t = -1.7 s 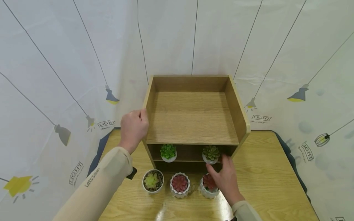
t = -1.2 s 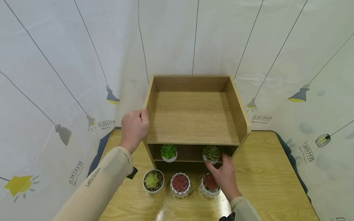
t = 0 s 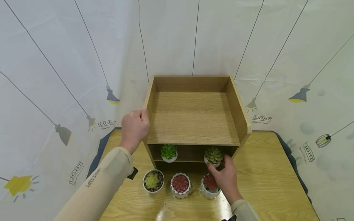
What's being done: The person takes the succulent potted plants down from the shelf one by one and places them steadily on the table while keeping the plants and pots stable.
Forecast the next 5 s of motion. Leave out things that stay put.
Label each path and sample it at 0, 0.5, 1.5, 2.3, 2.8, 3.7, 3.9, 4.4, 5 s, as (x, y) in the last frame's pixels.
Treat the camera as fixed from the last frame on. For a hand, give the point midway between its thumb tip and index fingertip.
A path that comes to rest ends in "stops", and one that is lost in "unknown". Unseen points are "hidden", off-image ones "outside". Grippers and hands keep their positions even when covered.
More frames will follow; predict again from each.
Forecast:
olive-green succulent in small white pot: (213, 157) (218, 162) (228, 169) (231, 174) (232, 178) (232, 181) (232, 182) (231, 184) (231, 186)
right hand: (213, 156) (216, 160) (226, 168) (229, 172) (230, 175) (230, 178) (230, 179) (230, 182) (230, 185)

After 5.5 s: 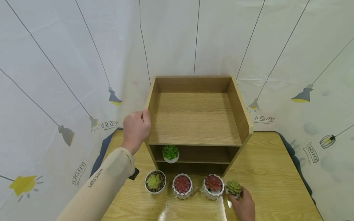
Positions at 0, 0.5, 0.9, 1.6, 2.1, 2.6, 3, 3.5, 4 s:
right hand: (232, 187) (232, 187) (232, 187) (233, 190) (237, 173) (239, 161) (242, 149) (245, 136) (247, 122)

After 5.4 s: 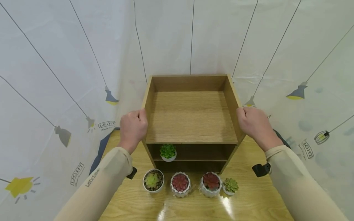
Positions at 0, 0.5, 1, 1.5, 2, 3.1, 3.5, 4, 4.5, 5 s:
left hand: (144, 118) (144, 118) (143, 117) (145, 119) (141, 125) (148, 146) (154, 149) (160, 151) (164, 152) (165, 151)

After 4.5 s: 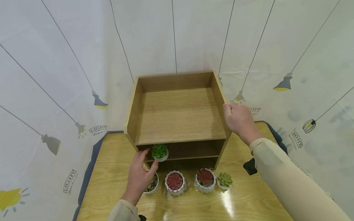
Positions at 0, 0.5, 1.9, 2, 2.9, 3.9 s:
left hand: (155, 152) (157, 152) (160, 149) (161, 149) (163, 149) (164, 151)

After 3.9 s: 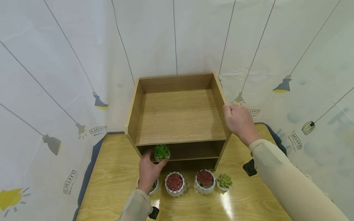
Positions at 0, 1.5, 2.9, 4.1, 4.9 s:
bright green succulent in small white pot: (161, 153) (161, 167) (159, 188) (159, 197) (160, 198)
left hand: (164, 151) (163, 166) (162, 186) (161, 194) (161, 194)

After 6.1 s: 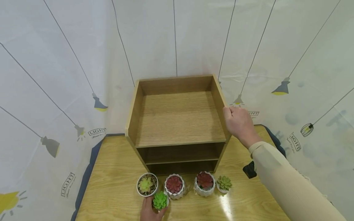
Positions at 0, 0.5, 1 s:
left hand: (163, 198) (161, 200) (155, 203)

